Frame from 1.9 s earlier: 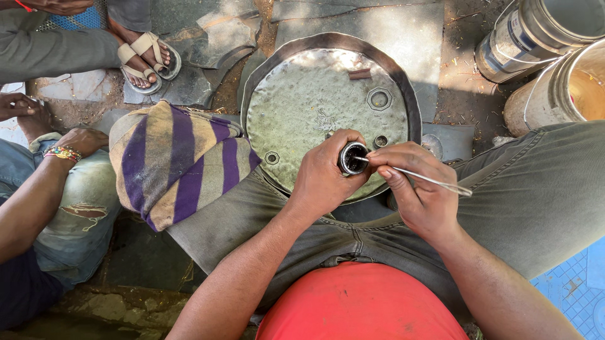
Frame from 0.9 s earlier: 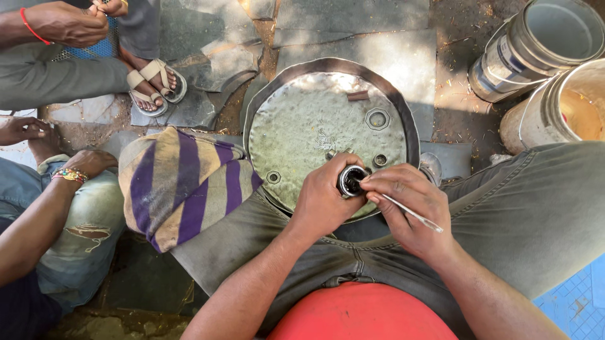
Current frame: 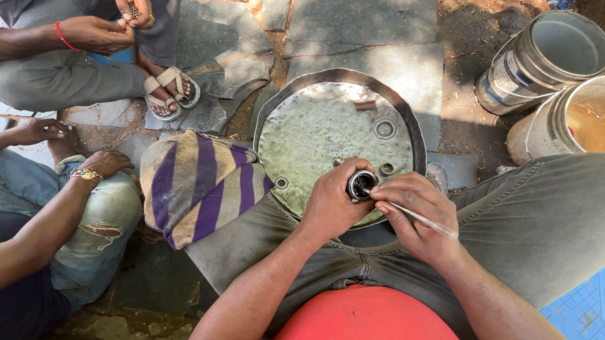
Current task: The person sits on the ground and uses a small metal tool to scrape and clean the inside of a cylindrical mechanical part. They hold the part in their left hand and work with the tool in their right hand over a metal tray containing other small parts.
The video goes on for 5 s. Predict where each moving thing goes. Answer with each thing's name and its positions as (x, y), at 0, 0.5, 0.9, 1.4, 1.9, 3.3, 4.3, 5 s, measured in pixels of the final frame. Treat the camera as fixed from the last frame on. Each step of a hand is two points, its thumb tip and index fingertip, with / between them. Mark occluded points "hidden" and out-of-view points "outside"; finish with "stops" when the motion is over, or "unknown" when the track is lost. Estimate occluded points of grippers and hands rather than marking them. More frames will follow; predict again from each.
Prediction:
long metal needle tool: (409, 212) (426, 199) (422, 198) (421, 187) (421, 189) (423, 187) (432, 186) (419, 196)
right hand: (375, 206)/(375, 193) (393, 189)/(392, 182) (391, 189)/(389, 181) (392, 181)/(385, 175) (390, 184)/(386, 178) (390, 183)/(389, 181) (402, 185)/(393, 181) (389, 197)/(382, 192)

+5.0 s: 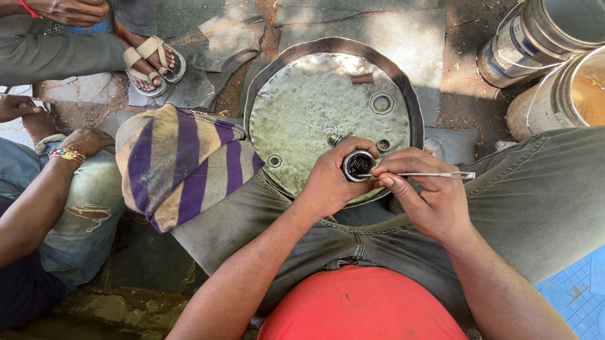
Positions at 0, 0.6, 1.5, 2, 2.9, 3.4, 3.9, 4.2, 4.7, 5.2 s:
long metal needle tool: (416, 175) (417, 183) (418, 186) (410, 195) (403, 205) (403, 201) (404, 194) (409, 186) (417, 188) (412, 198)
right hand: (384, 176)/(377, 171) (381, 179)/(378, 170) (380, 185)/(376, 174) (371, 190)/(369, 176) (368, 197)/(364, 181) (366, 192)/(364, 177) (367, 187)/(367, 173) (373, 183)/(372, 171) (388, 186)/(376, 180) (390, 187)/(375, 182)

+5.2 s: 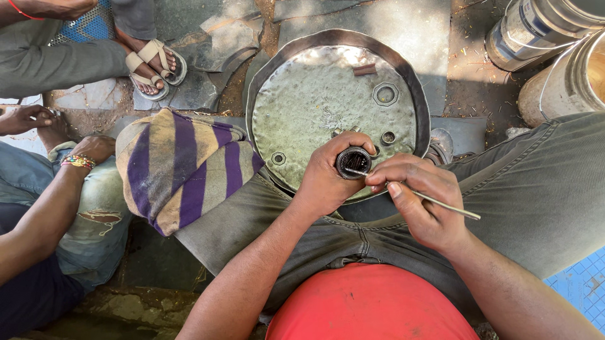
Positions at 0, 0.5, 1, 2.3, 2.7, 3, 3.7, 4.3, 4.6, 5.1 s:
long metal needle tool: (413, 194) (406, 195) (403, 199) (407, 194) (399, 204) (393, 214) (398, 209) (407, 196) (409, 195) (392, 211)
left hand: (375, 178)/(370, 151) (376, 178)/(369, 152) (376, 180)/(371, 153) (379, 183)/(373, 157) (378, 180)/(371, 153) (379, 184)/(372, 153) (377, 180)/(373, 154) (382, 185)/(372, 155) (379, 188)/(375, 158) (382, 190)/(375, 157)
right hand: (390, 184)/(374, 178) (382, 183)/(368, 177) (380, 187)/(369, 182) (385, 184)/(366, 177) (377, 192)/(366, 186) (376, 200)/(364, 186) (375, 194)/(364, 183) (382, 182)/(368, 176) (382, 183)/(366, 177) (373, 200)/(363, 186)

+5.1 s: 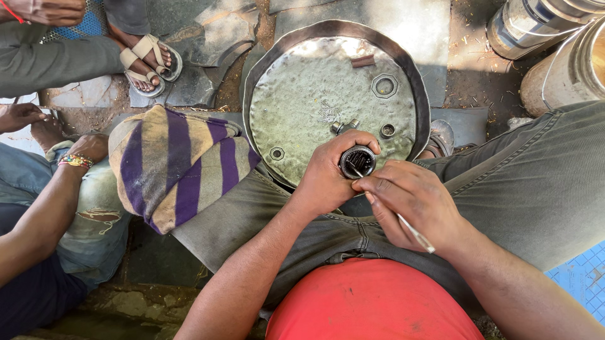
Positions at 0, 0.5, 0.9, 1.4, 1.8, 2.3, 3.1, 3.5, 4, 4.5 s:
cylindrical metal part: (357, 162) (356, 161) (348, 149) (359, 140) (353, 156) (350, 158) (356, 163) (358, 163) (361, 161) (364, 167)
long metal needle tool: (390, 207) (393, 212) (442, 167) (404, 149) (407, 171) (412, 187) (409, 187) (397, 211) (395, 214) (411, 212)
left hand: (381, 185)/(373, 151) (376, 179)/(371, 150) (373, 163)/(364, 130) (370, 162)/(360, 100) (375, 165)/(365, 131) (373, 168)/(368, 141) (374, 176)/(373, 143) (370, 171)/(373, 143) (370, 162)/(373, 140) (372, 168)/(376, 142)
right hand: (372, 196)/(360, 183) (374, 196)/(364, 182) (403, 153)/(394, 139) (378, 151)/(381, 124) (383, 159)/(373, 143) (391, 180)/(377, 177) (387, 177)/(369, 182) (386, 207)/(373, 197) (385, 208)/(376, 199) (393, 200)/(383, 199)

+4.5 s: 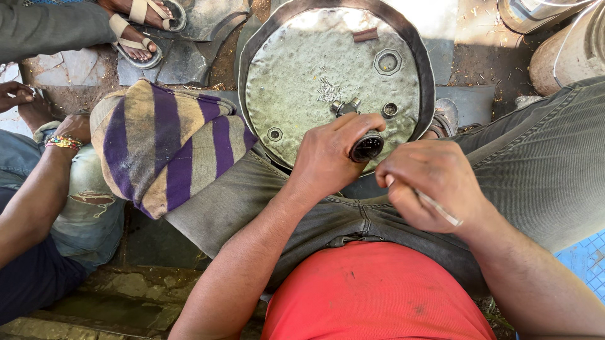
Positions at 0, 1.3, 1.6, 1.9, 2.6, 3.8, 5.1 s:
cylindrical metal part: (367, 147) (361, 143) (358, 139) (358, 143) (365, 146) stops
long metal needle tool: (416, 194) (421, 179) (423, 175) (420, 173) (412, 192) (401, 195) (420, 177)
left hand: (374, 148)/(380, 121) (377, 158)/(379, 128) (380, 162)/(378, 127) (382, 167)/(379, 131) (385, 161)/(383, 129) (382, 165)/(384, 130) (386, 167)/(382, 133)
right hand: (397, 181)/(386, 180) (400, 170)/(391, 173) (396, 167)/(388, 170) (395, 161)/(382, 171) (391, 185)/(382, 180) (389, 192)/(381, 183) (395, 165)/(377, 170)

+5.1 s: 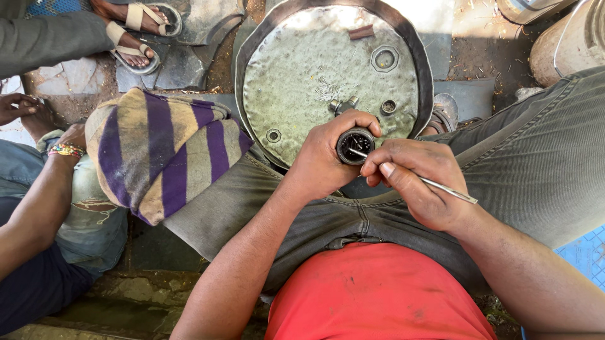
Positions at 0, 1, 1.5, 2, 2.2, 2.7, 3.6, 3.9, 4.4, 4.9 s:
cylindrical metal part: (355, 146) (354, 138) (349, 134) (351, 141) (351, 141) (353, 142) (354, 138) (348, 134) (355, 129) (345, 135)
long metal needle tool: (413, 176) (390, 188) (398, 182) (406, 173) (405, 174) (408, 178) (379, 196) (441, 179) (413, 138) (423, 145)
left hand: (380, 166)/(375, 131) (372, 161)/(367, 120) (369, 152)/(366, 120) (378, 165)/(370, 130) (377, 166)/(370, 128) (377, 159)/(369, 126) (370, 152)/(368, 121) (376, 147)/(360, 113) (369, 143)/(352, 72) (377, 146)/(362, 109)
right hand: (387, 164)/(370, 170) (376, 180)/(363, 168) (378, 171)/(366, 165) (383, 162)/(372, 164) (382, 163)/(371, 165) (380, 166)/(369, 172) (368, 189)/(359, 174) (412, 145)/(395, 146) (393, 125)/(373, 109) (422, 142)/(383, 130)

